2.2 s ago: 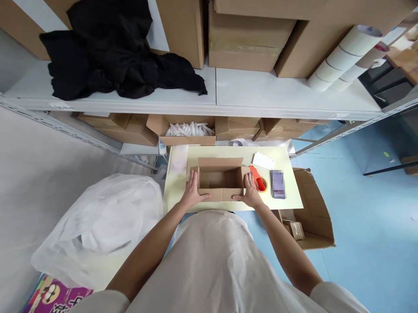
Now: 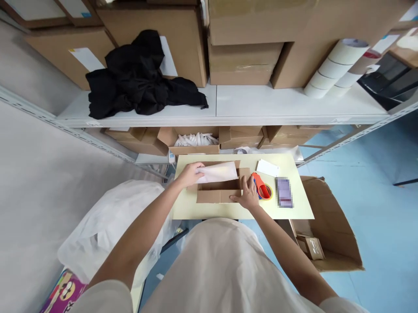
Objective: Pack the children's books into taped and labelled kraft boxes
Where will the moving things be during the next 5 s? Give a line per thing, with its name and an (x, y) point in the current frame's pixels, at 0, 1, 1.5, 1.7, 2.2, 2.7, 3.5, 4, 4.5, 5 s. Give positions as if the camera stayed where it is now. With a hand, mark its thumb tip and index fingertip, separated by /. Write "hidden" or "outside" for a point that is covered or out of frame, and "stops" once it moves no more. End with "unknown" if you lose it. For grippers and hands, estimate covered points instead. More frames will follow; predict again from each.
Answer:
small kraft box: (220, 186) (217, 180) (219, 175) (218, 177) (218, 178) (218, 180) (220, 179) (220, 181) (217, 185) (215, 186)
orange and blue tape dispenser: (261, 187) (261, 187) (261, 187) (261, 187) (261, 187) (261, 187) (259, 185) (262, 174) (230, 176) (232, 177)
left hand: (203, 174)/(204, 171) (197, 187)/(197, 176) (203, 190)/(204, 185) (201, 185)/(200, 178) (201, 184)/(200, 176) (203, 186)/(197, 173) (218, 191)/(216, 176) (216, 195)/(218, 180) (215, 197)/(218, 182) (217, 172)/(219, 175)
right hand: (232, 195)/(245, 177) (242, 188)/(240, 178) (238, 192)/(235, 188) (238, 186)/(237, 180) (237, 181)/(232, 169) (236, 183)/(234, 172) (254, 196)/(256, 189) (270, 176)/(271, 184) (235, 167)/(243, 177) (236, 169)/(247, 177)

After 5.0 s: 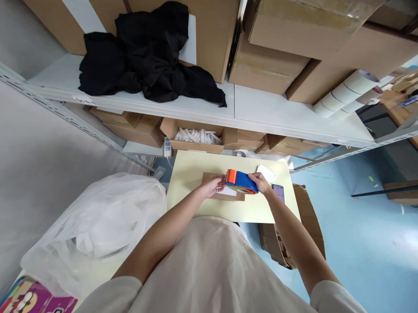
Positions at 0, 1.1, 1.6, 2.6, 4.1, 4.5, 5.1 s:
small kraft box: (223, 189) (223, 189) (225, 191) (231, 184) (233, 186) (227, 188) (225, 188)
orange and blue tape dispenser: (241, 182) (226, 185) (227, 185) (259, 189) stops
left hand: (225, 175)/(226, 178) (201, 187)/(198, 183) (211, 202)/(212, 172) (244, 204)/(241, 177) (230, 188)/(233, 174) (211, 201)/(204, 182) (206, 187)/(201, 180)
right hand: (247, 175)/(255, 184) (230, 180)/(240, 187) (230, 179)/(240, 186) (262, 185)/(269, 191) (260, 195)/(260, 193) (251, 203)/(255, 187) (240, 191)/(241, 185)

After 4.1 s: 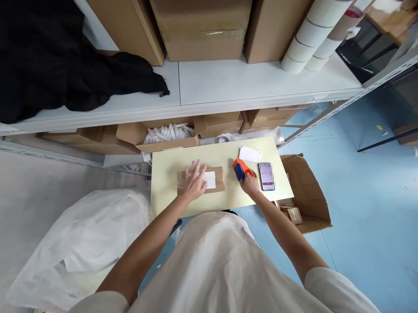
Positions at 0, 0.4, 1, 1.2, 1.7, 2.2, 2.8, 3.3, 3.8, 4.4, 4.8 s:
small kraft box: (201, 181) (200, 183) (197, 184) (194, 187) (192, 179) (192, 175) (211, 167) (216, 171) (208, 177) (194, 182) (197, 183)
orange and blue tape dispenser: (243, 171) (243, 173) (243, 174) (243, 174) (243, 174) (242, 174) (239, 177) (241, 178) (239, 197) (224, 201) (223, 202)
left hand: (205, 182)/(205, 166) (189, 199)/(180, 181) (181, 187)/(177, 179) (177, 185)/(178, 181) (180, 182)/(180, 180) (204, 188)/(202, 168) (223, 169)/(221, 156) (237, 162)/(232, 166) (224, 167)/(218, 166) (212, 176)/(210, 172) (208, 187)/(216, 178)
right hand: (243, 179)/(244, 177) (235, 189)/(237, 173) (217, 181)/(220, 174) (216, 177)/(219, 177) (211, 177)/(211, 173) (235, 183)/(240, 176) (242, 183)/(242, 186) (248, 180)/(248, 187) (243, 190)/(238, 198) (229, 195)/(223, 200) (228, 195)/(222, 196)

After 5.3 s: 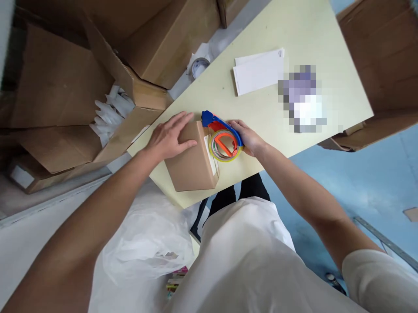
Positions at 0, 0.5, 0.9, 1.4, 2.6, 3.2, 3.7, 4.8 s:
small kraft box: (191, 157) (190, 160) (189, 160) (172, 152) (181, 162) (189, 161) (188, 161) (171, 160)
orange and blue tape dispenser: (223, 136) (222, 137) (237, 159) (224, 139) (243, 148) (212, 127) (245, 162) (237, 148)
left hand: (195, 144)/(193, 118) (205, 148)/(190, 116) (192, 144)/(169, 115) (196, 141)/(189, 127) (205, 150)/(188, 123) (197, 149)/(178, 122) (196, 147)/(179, 120) (204, 154)/(186, 128)
right hand: (231, 120)/(225, 125) (233, 148)/(224, 121) (246, 165)/(229, 147) (230, 128)/(221, 124) (252, 158)/(236, 137) (223, 131)/(209, 116) (254, 167)/(240, 148) (252, 154)/(228, 137)

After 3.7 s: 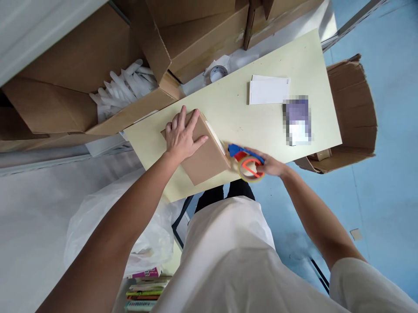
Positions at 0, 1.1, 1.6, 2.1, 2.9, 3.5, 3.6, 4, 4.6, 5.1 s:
small kraft box: (197, 150) (183, 147) (183, 150) (185, 151) (192, 148) (191, 150) (191, 150) (194, 151) (203, 150) (204, 148)
orange and blue tape dispenser: (246, 162) (241, 148) (240, 132) (253, 143) hidden hidden hidden hidden hidden hidden
left hand: (206, 139)/(196, 111) (212, 147)/(201, 120) (214, 151)/(206, 124) (215, 148)/(203, 121) (185, 165)/(178, 150) (184, 171)/(152, 161) (184, 174)/(155, 163) (188, 178)/(172, 163) (173, 167)/(178, 162) (178, 166)/(169, 153)
right hand: (253, 167)/(243, 148) (253, 155)/(235, 137) (226, 120)/(216, 119) (252, 137)/(236, 137) unknown

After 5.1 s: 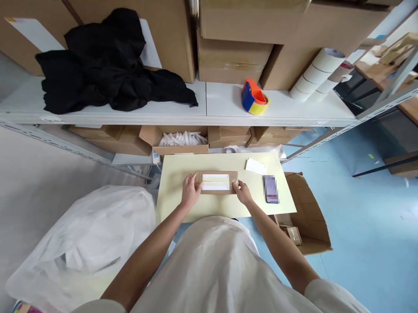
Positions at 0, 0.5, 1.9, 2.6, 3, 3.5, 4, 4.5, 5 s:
white shipping label: (255, 166) (255, 166) (239, 160) (235, 163) (232, 161) (231, 160) (226, 177) (217, 178) (215, 185)
left hand: (201, 183)/(198, 175) (214, 184)/(213, 180) (239, 151)/(240, 150) (249, 155)/(247, 160) (241, 149)/(241, 151) (239, 148)/(239, 148) (218, 177)/(216, 173) (205, 195)/(207, 192) (201, 199)/(202, 199)
right hand: (234, 183)/(235, 182) (247, 176)/(248, 172) (255, 158)/(252, 156) (253, 163)/(250, 159) (256, 166)/(254, 165) (262, 163)/(258, 153) (238, 171)/(239, 161) (208, 198)/(197, 191) (209, 202)/(198, 196)

